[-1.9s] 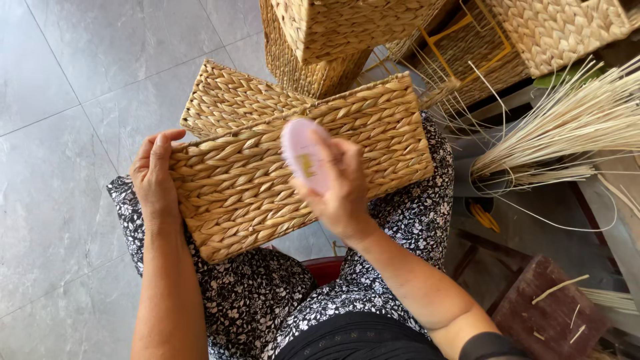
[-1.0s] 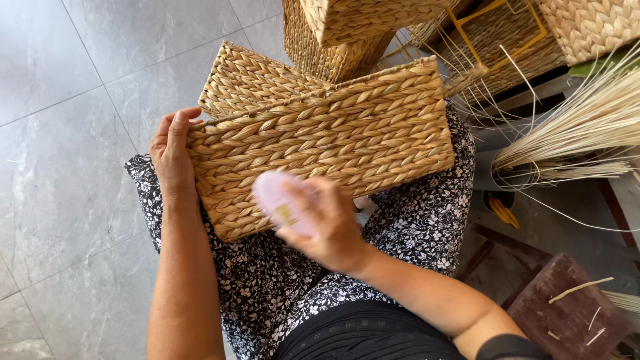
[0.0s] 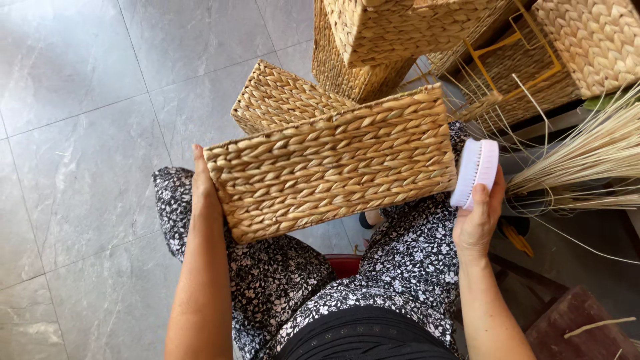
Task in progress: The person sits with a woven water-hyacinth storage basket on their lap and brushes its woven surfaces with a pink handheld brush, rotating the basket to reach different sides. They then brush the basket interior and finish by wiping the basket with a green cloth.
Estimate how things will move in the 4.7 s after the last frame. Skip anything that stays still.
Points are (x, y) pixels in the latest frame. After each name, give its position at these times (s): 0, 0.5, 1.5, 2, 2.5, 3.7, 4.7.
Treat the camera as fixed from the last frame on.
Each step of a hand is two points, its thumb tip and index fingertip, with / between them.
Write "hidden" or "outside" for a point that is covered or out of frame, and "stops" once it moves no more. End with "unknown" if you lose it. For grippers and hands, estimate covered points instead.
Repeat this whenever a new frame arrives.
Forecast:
woven water-hyacinth basket: (332, 162) (338, 142) (330, 132) (327, 132) (325, 132) (327, 133) (314, 133)
pink oval brush: (475, 173) (492, 122) (465, 114) (329, 136) (460, 114) (304, 159) (449, 130)
left hand: (192, 138)/(225, 142) (167, 152)/(207, 136) (185, 133)/(230, 124) (212, 129)/(198, 99) (208, 140)/(202, 103) (198, 140)/(196, 108) (212, 121)/(234, 120)
right hand: (482, 188)/(493, 161) (502, 131)/(513, 108) (486, 102)/(475, 81) (319, 164)/(348, 119) (433, 119)/(482, 104) (287, 175)/(303, 149) (441, 131)/(476, 109)

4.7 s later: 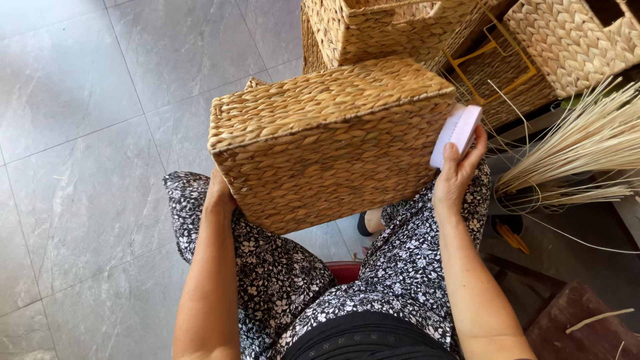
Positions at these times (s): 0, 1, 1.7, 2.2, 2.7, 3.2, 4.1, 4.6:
woven water-hyacinth basket: (330, 143) (350, 165) (336, 172) (350, 169) (340, 166) (318, 168) (352, 166) (350, 169)
pink oval brush: (456, 137) (414, 135) (476, 148) (296, 237) (436, 178) (427, 177) stops
yellow-handled scissors: (511, 236) (511, 236) (511, 236) (511, 236) (511, 236) (507, 235) (503, 234) (526, 250)
left hand: (232, 134)/(251, 133) (222, 120)/(217, 99) (188, 141)/(198, 130) (197, 146)/(202, 133) (204, 135)/(200, 117) (210, 140)/(193, 125) (238, 144)/(221, 125) (236, 136)/(220, 120)
right hand: (453, 137)/(483, 117) (400, 147)/(424, 115) (450, 155)/(495, 133) (288, 252)/(297, 224) (415, 203)/(456, 166) (514, 213)/(517, 206) (493, 231)/(505, 229) (525, 239)/(515, 240)

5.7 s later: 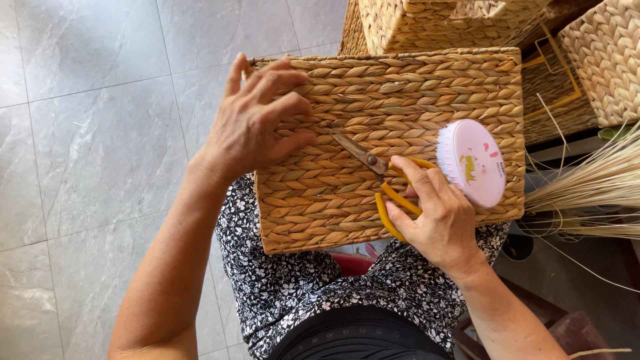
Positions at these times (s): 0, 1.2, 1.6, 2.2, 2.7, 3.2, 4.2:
woven water-hyacinth basket: (388, 148) (383, 145) (373, 147) (322, 128) (356, 141) (367, 145) (381, 135)
pink oval brush: (473, 163) (473, 163) (473, 163) (473, 163) (473, 163) (443, 152) (404, 193)
yellow-handled scissors: (388, 178) (373, 168) (479, 225) outside (562, 358) outside outside
left hand: (315, 136)/(304, 110) (320, 100)/(312, 97) (271, 66)/(267, 46) (214, 78)/(229, 81) (227, 67)/(235, 64) (248, 68)/(251, 62) (259, 70)/(265, 61)
right hand: (387, 205)/(398, 158) (370, 186)/(374, 141) (457, 221)/(490, 197) (564, 350)/(599, 359) (571, 335)/(607, 339) (405, 173)/(452, 131) (373, 208)/(406, 170)

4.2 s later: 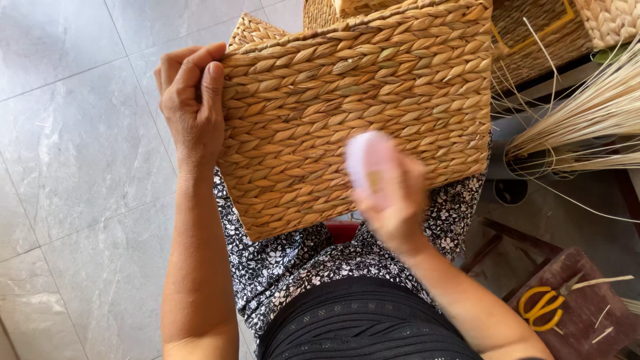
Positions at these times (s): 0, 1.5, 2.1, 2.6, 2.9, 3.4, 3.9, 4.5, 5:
woven water-hyacinth basket: (352, 112) (356, 122) (353, 118) (358, 116) (359, 118) (368, 115) stops
pink oval brush: (374, 172) (394, 55) (453, 25) (242, 116) (490, 43) (239, 182) (503, 76) (308, 186) (428, 151)
left hand: (217, 62)/(222, 50) (228, 66)/(229, 58) (181, 59)/(214, 44) (149, 54)/(197, 38) (203, 52)/(213, 30) (198, 56)/(205, 34) (209, 54)/(217, 33) (197, 57)/(207, 40) (205, 53)/(214, 34)
right hand: (353, 184)/(380, 144) (362, 76)/(406, 24) (415, 51)/(484, 4) (246, 140)/(247, 77) (460, 54)/(525, 11) (251, 199)/(247, 145) (473, 88)/(532, 50) (306, 195)/(318, 152) (409, 161)/(449, 124)

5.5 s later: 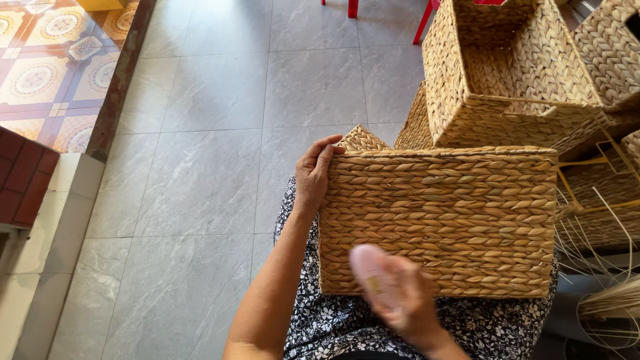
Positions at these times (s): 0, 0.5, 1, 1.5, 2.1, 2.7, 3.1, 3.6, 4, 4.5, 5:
woven water-hyacinth basket: (438, 222) (440, 224) (431, 226) (434, 229) (444, 228) (436, 225) (428, 224) (419, 223) (417, 220) (419, 219) (412, 218)
pink oval brush: (377, 278) (492, 263) (502, 240) (400, 240) (458, 207) (570, 204) (363, 215) (573, 234) (394, 272) (496, 282) (505, 277)
left hand: (329, 146)/(339, 137) (337, 146)/(346, 137) (327, 149)/(337, 141) (328, 149)/(338, 142) (341, 146)/(350, 138) (337, 150)/(346, 140) (321, 152)/(330, 143) (324, 154)/(333, 148) (315, 152)/(323, 147) (320, 152)/(328, 146) (313, 152)/(320, 147)
right hand: (366, 288)/(388, 257) (469, 268)/(518, 245) (481, 251)/(512, 223) (384, 258)/(416, 225) (434, 220)/(479, 191) (537, 207)/(600, 197) (349, 235)/(384, 198) (542, 239)/(608, 228) (375, 290)/(405, 260) (473, 286)/(519, 272) (485, 287)/(524, 265)

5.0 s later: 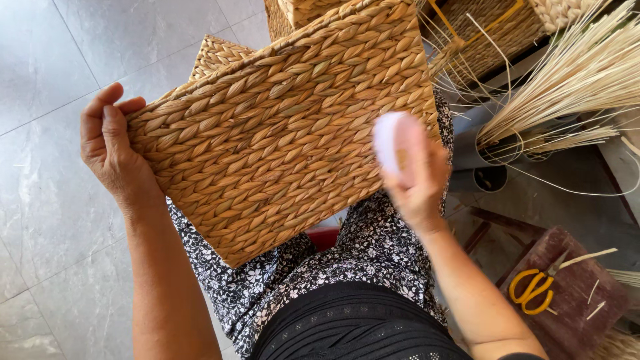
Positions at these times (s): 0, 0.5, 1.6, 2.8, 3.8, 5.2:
woven water-hyacinth basket: (290, 130) (287, 131) (286, 134) (309, 135) (305, 129) (306, 130)
pink oval brush: (398, 150) (308, 203) (422, 148) (265, 229) (238, 250) (307, 182)
left hand: (108, 106)/(116, 93) (102, 103)/(113, 91) (100, 105)/(109, 93) (119, 101)/(129, 88) (114, 104)/(125, 88) (119, 100)/(128, 82)
right hand: (386, 167)/(410, 130) (301, 227)/(315, 189) (403, 163)/(440, 127) (269, 253)/(261, 213) (256, 271)/(230, 238) (297, 197)/(311, 159)

